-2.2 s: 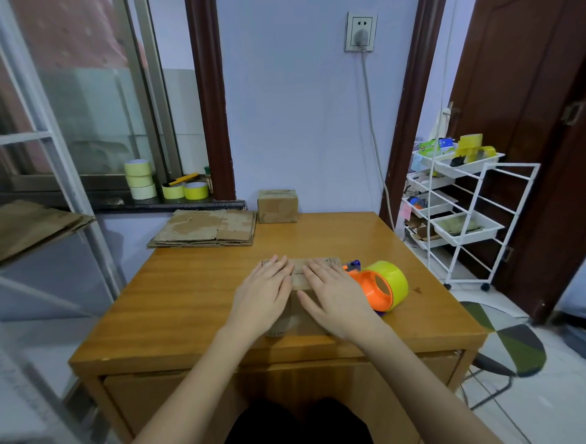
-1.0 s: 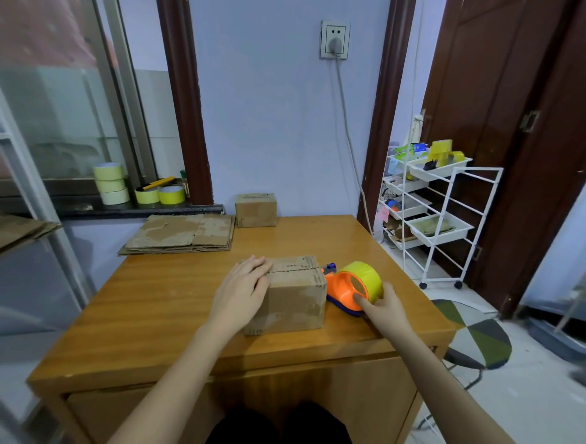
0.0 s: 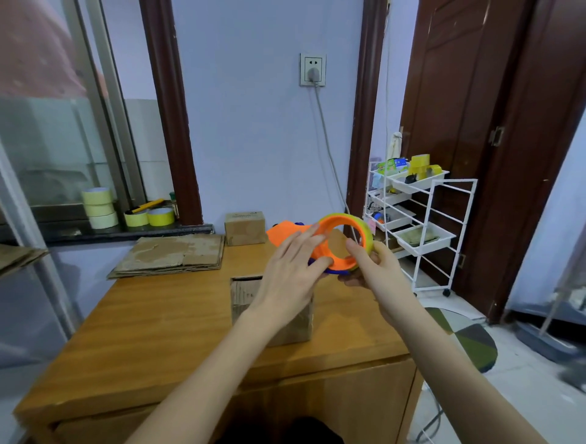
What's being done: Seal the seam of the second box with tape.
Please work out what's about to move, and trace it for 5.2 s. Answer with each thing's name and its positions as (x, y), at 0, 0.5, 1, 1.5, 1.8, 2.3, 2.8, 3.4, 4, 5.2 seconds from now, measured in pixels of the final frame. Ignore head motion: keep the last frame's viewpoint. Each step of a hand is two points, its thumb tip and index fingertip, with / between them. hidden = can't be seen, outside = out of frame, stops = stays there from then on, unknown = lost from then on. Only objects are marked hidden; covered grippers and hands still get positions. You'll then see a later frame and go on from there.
orange and blue tape dispenser with yellow roll: (325, 244) (297, 227) (291, 240) (285, 228) (285, 235) (279, 237) (291, 248) (296, 240) (286, 251) (279, 250)
left hand: (320, 268)/(321, 262) (289, 200)/(298, 203) (244, 199)/(247, 203) (233, 238)/(253, 249) (240, 245)/(256, 254) (247, 260)/(247, 263) (241, 254)/(244, 266) (208, 256)/(213, 272) (210, 265)/(211, 281) (226, 286)/(229, 302)
right hand: (346, 240)/(349, 248) (294, 241)/(325, 178) (287, 230)/(300, 193) (276, 226)/(313, 199) (276, 232)/(314, 207) (267, 236)/(305, 208) (283, 241)/(318, 219) (282, 241)/(308, 214) (264, 254)/(284, 228) (252, 257)/(264, 232)

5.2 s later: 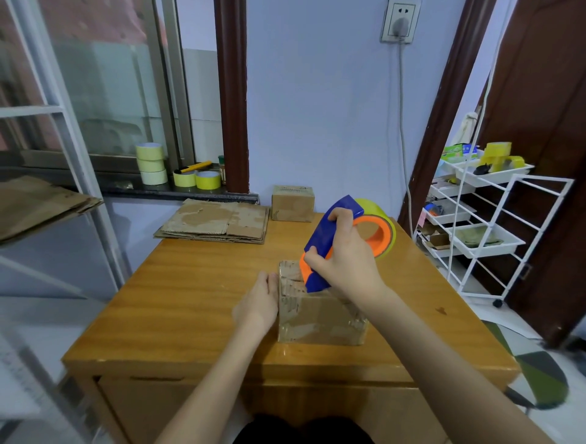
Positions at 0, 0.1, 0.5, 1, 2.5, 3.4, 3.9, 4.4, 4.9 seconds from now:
small cardboard box: (321, 305) (322, 305) (321, 305) (323, 306) (325, 309) (343, 312) (353, 316) (313, 306) (309, 303)
orange and blue tape dispenser with yellow roll: (346, 242) (347, 243) (347, 242) (347, 243) (356, 249) (389, 254) (403, 263) (359, 266) (354, 261)
left hand: (274, 269)/(274, 286) (276, 272)/(272, 278) (271, 276)/(265, 266) (293, 277)/(275, 261) (308, 279)/(304, 252) (324, 290)/(313, 280) (333, 291)/(322, 285) (298, 275)/(289, 261) (303, 284)/(286, 276)
right hand: (310, 244)/(327, 216) (311, 244)/(329, 216) (312, 245)/(329, 216) (312, 244)/(331, 218) (324, 247)/(347, 223) (372, 245)/(401, 229) (387, 250)/(421, 236) (346, 252)/(377, 242) (340, 249)/(370, 237)

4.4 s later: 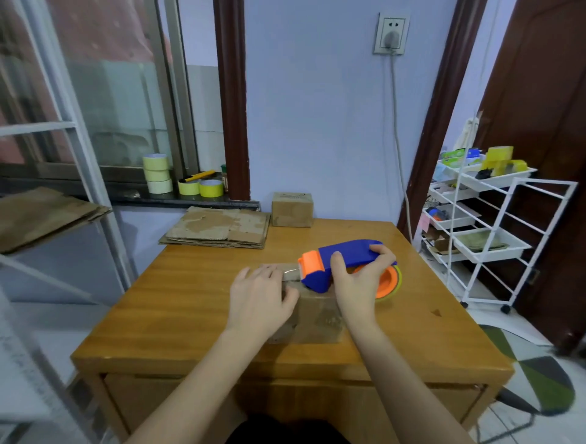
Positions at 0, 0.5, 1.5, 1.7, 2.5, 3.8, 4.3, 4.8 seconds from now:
orange and blue tape dispenser with yellow roll: (350, 267) (345, 263) (416, 268) (404, 273) (397, 263) (431, 295) (396, 286) (392, 278)
left hand: (291, 276)/(283, 264) (297, 285)/(281, 278) (297, 287)/(291, 282) (299, 291)/(292, 286) (327, 272)/(324, 250) (363, 308)/(351, 258) (358, 311)/(354, 256) (358, 314)/(353, 256)
right hand: (337, 254)/(367, 244) (331, 252)/(359, 240) (400, 256)/(432, 242) (381, 264)/(409, 248) (364, 260)/(388, 236) (428, 274)/(456, 273) (366, 278)/(391, 263) (359, 267)/(379, 252)

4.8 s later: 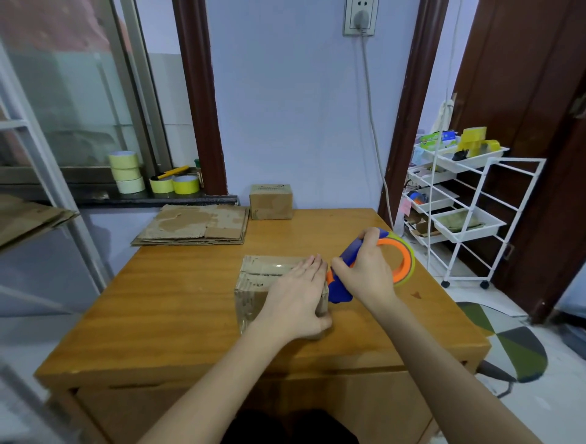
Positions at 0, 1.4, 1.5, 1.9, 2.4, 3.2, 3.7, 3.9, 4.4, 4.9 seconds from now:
small cardboard box: (281, 296) (279, 296) (275, 293) (266, 290) (266, 290) (262, 297) (263, 297) (264, 294) (271, 297) (289, 287)
orange and blue tape dispenser with yellow roll: (370, 265) (381, 261) (380, 252) (352, 252) (361, 278) stops
left hand: (337, 304)/(330, 246) (337, 300)/(330, 245) (333, 296)/(326, 242) (323, 292)/(316, 239) (322, 296)/(318, 241) (311, 298)/(302, 243) (311, 298)/(302, 243) (314, 306)/(309, 248) (301, 316)/(312, 271) (274, 308)/(278, 262)
right hand: (337, 257)/(356, 240) (370, 237)/(382, 212) (364, 239)/(386, 204) (340, 271)/(354, 231) (359, 304)/(367, 271) (306, 276)/(296, 268) (306, 274)/(299, 261) (315, 270)/(312, 257) (313, 273)/(300, 265) (312, 306)/(306, 273)

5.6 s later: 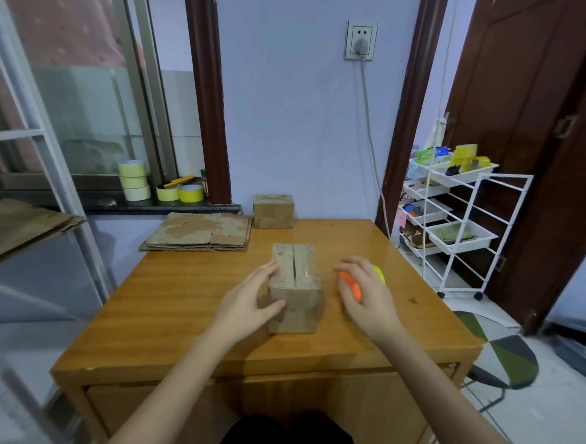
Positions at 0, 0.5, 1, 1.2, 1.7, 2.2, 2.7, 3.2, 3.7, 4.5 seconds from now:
orange and blue tape dispenser with yellow roll: (362, 282) (365, 286) (367, 285) (379, 277) (384, 277) (362, 264) (351, 244) (333, 235) (333, 243) (336, 245)
left hand: (287, 300)/(282, 261) (366, 320)/(356, 282) (364, 304)/(361, 298) (371, 285)/(366, 281) (372, 234)/(377, 244) (305, 228)/(315, 229) (291, 257)/(300, 268) (278, 245)/(298, 257) (283, 252)/(294, 266) (281, 256)/(290, 272)
right hand: (340, 277)/(332, 269) (385, 311)/(387, 292) (387, 319)/(382, 302) (387, 315)/(393, 281) (371, 301)/(376, 242) (348, 252)/(379, 227) (358, 221)/(387, 209) (340, 215)/(366, 207) (342, 225)/(368, 219) (333, 232)/(380, 213)

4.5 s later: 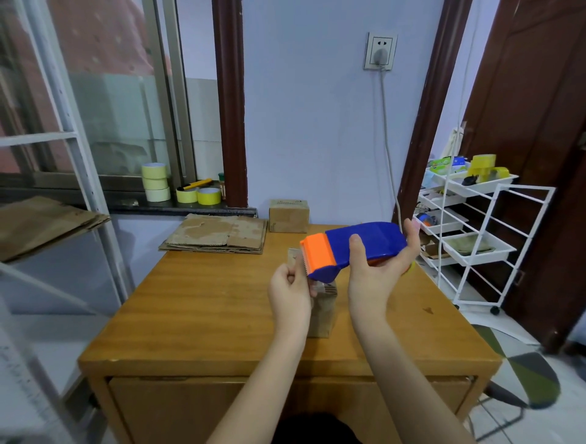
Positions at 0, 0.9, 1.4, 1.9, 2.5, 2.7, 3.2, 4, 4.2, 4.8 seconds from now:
orange and blue tape dispenser with yellow roll: (355, 251) (372, 252) (371, 257) (365, 267) (363, 268) (367, 267) (366, 262) (375, 259) (383, 266) (387, 274)
left hand: (301, 259)/(309, 275) (310, 244)/(311, 270) (295, 252)/(296, 273) (297, 253)/(290, 280) (294, 261)/(283, 258) (288, 260)/(286, 270) (290, 267)/(300, 283) (248, 269)/(249, 285) (257, 272)/(259, 287) (268, 272)/(269, 286)
right hand: (353, 238)/(401, 220) (362, 239)/(414, 227) (366, 244)/(414, 232) (352, 258)/(405, 243) (354, 264)/(402, 245) (357, 264)/(404, 243) (357, 260)/(403, 237) (360, 251)/(402, 230) (363, 267)/(405, 241) (360, 273)/(405, 249)

